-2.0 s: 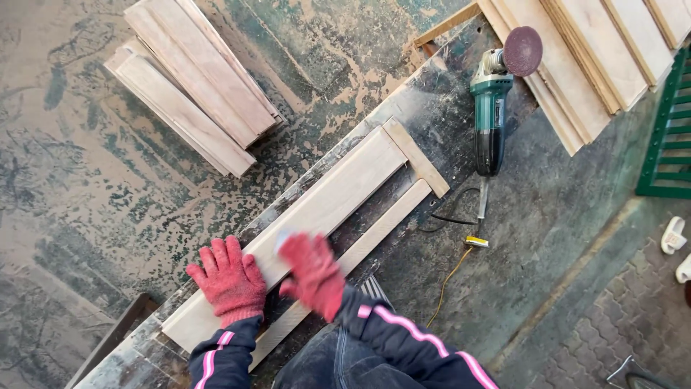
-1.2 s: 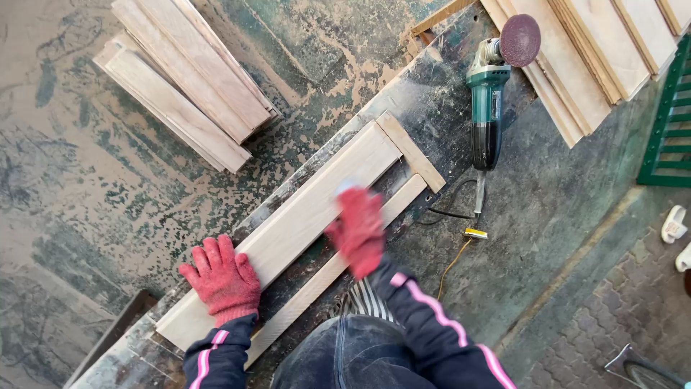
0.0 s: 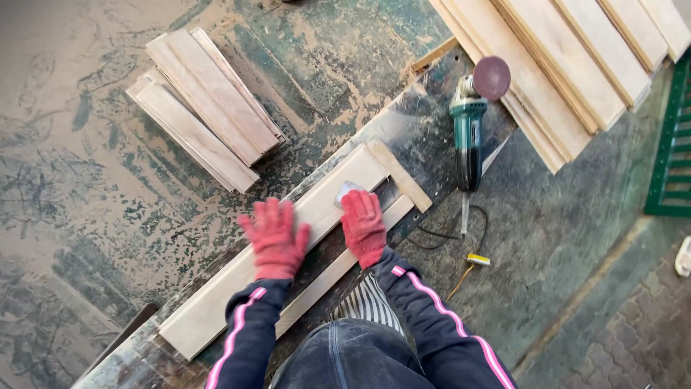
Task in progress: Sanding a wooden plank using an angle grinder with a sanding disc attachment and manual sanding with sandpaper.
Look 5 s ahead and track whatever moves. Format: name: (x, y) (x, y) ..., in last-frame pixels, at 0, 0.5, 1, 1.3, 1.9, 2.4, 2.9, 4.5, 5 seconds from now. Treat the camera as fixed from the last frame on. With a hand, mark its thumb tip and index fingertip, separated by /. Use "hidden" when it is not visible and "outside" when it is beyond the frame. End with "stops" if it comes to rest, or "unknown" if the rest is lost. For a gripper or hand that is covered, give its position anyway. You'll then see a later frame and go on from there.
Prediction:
pale grooved wooden plank: (275, 251) (290, 219) (291, 219) (296, 219) (298, 222) (295, 234) (299, 238) (304, 217) (302, 214)
small piece of sandpaper: (349, 193) (378, 149) (368, 134) (368, 135) (382, 143) (345, 185) (357, 169) (330, 205) (379, 153)
left hand: (299, 228)/(280, 204) (333, 216)/(299, 180) (334, 214)/(301, 178) (337, 214)/(302, 177) (265, 240)/(242, 226) (241, 279)/(222, 261) (223, 287)/(200, 273) (221, 272)/(202, 257) (222, 271)/(203, 255)
right hand: (339, 217)/(341, 198) (370, 172)/(372, 152) (363, 150)/(364, 139) (363, 150)/(367, 139) (372, 170)/(380, 142) (333, 210)/(332, 188) (342, 200)/(343, 175) (335, 222)/(332, 198) (361, 168)/(374, 147)

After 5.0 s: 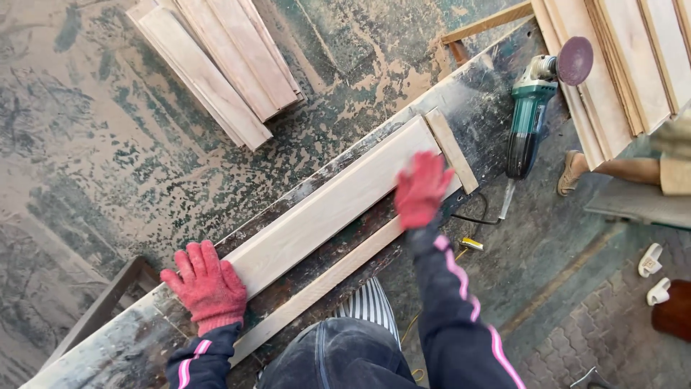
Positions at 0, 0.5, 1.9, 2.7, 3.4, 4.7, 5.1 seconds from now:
pale grooved wooden plank: (324, 213) (328, 214) (338, 213) (329, 213) (311, 235) (289, 235) (290, 232)
small piece of sandpaper: (416, 162) (424, 134) (285, 243) (364, 207) (403, 161) (294, 203) (344, 197)
left hand: (227, 262)/(208, 242) (230, 260)/(210, 238) (233, 260)/(215, 239) (230, 260)/(212, 239) (213, 280)/(172, 272) (206, 333)/(157, 302) (204, 327)/(155, 300)
right hand: (395, 174)/(411, 155) (389, 169)/(409, 143) (290, 268)/(282, 234) (348, 233)/(367, 197) (388, 181)/(400, 156) (272, 240)/(287, 207) (344, 221)/(336, 197)

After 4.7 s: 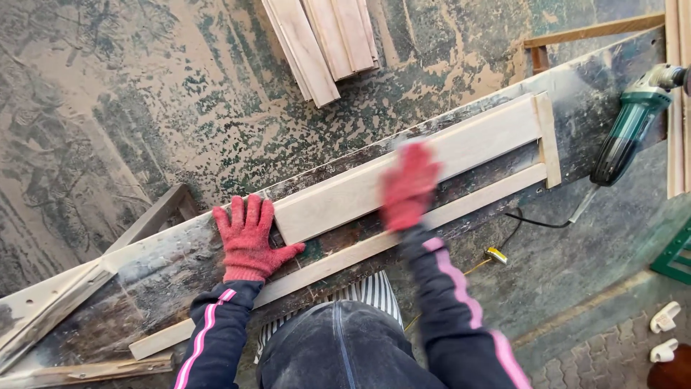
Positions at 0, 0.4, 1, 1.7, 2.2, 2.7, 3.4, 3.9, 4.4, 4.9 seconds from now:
pale grooved wooden plank: (408, 170) (410, 167) (415, 161) (419, 166) (400, 179) (411, 166) (414, 168) (388, 175) (404, 166) (386, 178)
small piece of sandpaper: (407, 146) (452, 152) (369, 203) (377, 202) (338, 211) (326, 182) (318, 197) (418, 173) (477, 131) (487, 146)
left hand: (304, 246)/(271, 204) (305, 240)/(273, 200) (309, 239)/(277, 199) (313, 240)/(280, 198) (308, 252)/(273, 209) (308, 239)/(274, 193) (312, 245)/(276, 199) (395, 186)/(364, 149) (412, 194)/(398, 146) (393, 208)/(385, 147)
right hand: (375, 178)/(398, 149) (448, 174)/(441, 152) (421, 202)/(402, 185) (431, 204)/(415, 186) (350, 222)/(347, 197) (338, 204)/(339, 183) (347, 209)/(332, 190) (428, 181)/(435, 158) (455, 149)/(475, 126) (467, 151)/(479, 150)

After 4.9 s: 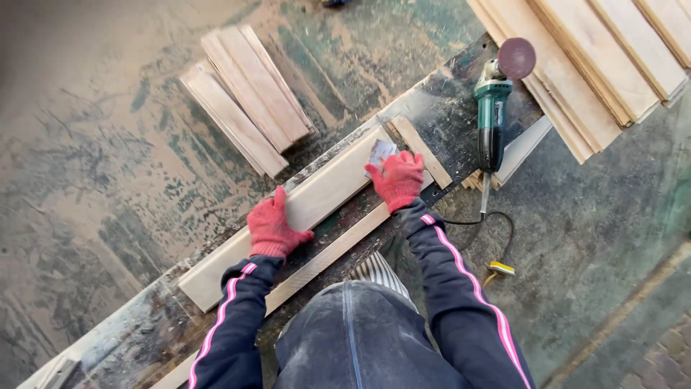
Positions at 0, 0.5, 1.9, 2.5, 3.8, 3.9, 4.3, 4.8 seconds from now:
pale grooved wooden plank: (294, 214) (292, 197) (292, 215) (296, 208) (316, 187) stops
small piece of sandpaper: (382, 156) (435, 191) (452, 203) (426, 196) (403, 142) (379, 162) (403, 108) (386, 118)
left hand: (312, 237)/(281, 189) (291, 226)/(272, 218) (287, 252)/(249, 210) (294, 244)/(256, 208) (256, 217)/(234, 204) (257, 217)/(236, 203) (254, 216)/(235, 204) (251, 218)/(235, 205)
right hand: (363, 166)/(381, 161) (432, 199)/(440, 200) (455, 202)/(460, 199) (425, 196)/(432, 189) (413, 159)/(406, 144) (366, 172)/(374, 155) (388, 129)/(395, 113) (369, 141)/(378, 125)

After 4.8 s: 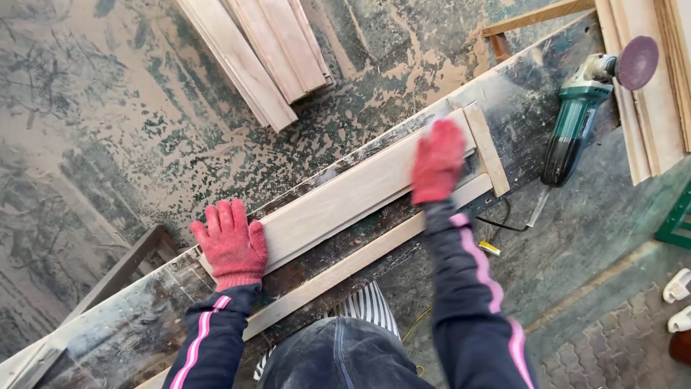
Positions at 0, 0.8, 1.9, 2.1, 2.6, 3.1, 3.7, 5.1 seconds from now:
pale grooved wooden plank: (341, 201) (341, 203) (329, 219) (325, 222) (313, 240) (299, 246) (293, 247) (306, 240)
small piece of sandpaper: (436, 123) (409, 146) (401, 182) (246, 267) (230, 279) (254, 271) (339, 213) (359, 192)
left hand: (259, 222)/(238, 200) (252, 225)/(233, 203) (246, 304)/(190, 255) (248, 302)/(193, 257) (236, 306)/(196, 260) (232, 312)/(186, 268) (230, 311)/(177, 269) (231, 311)/(184, 268)
right hand: (409, 146)/(423, 128) (381, 172)/(392, 152) (382, 203)/(387, 183) (309, 240)/(311, 225) (249, 281)/(243, 265) (301, 251)/(311, 236) (323, 229)/(330, 215) (351, 212)/(357, 196)

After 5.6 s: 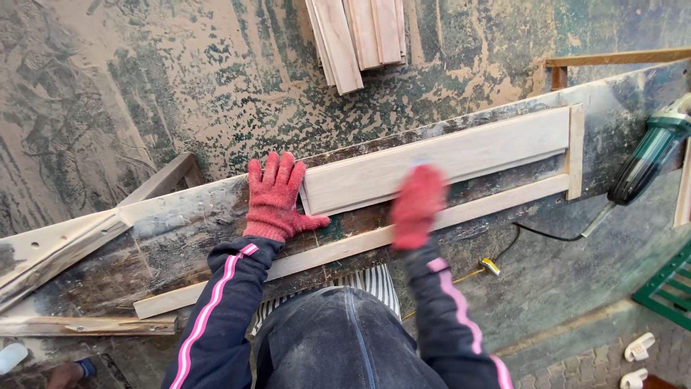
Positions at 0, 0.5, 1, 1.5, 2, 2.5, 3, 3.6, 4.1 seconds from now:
small piece of sandpaper: (421, 168) (325, 196) (320, 183) (429, 152) (377, 191) (364, 190) (318, 202) (380, 186) (366, 191)
left hand: (329, 222)/(302, 162) (328, 211)/(302, 162) (321, 215)/(301, 164) (329, 222)/(300, 164) (328, 224)/(300, 163) (316, 225)/(301, 163) stops
right hand: (405, 184)/(418, 165) (321, 212)/(319, 194) (319, 202)/(320, 181) (407, 171)/(419, 152) (361, 218)/(364, 196) (364, 199)/(361, 193) (320, 212)/(320, 200) (363, 198)/(369, 186) (359, 199)/(361, 187)

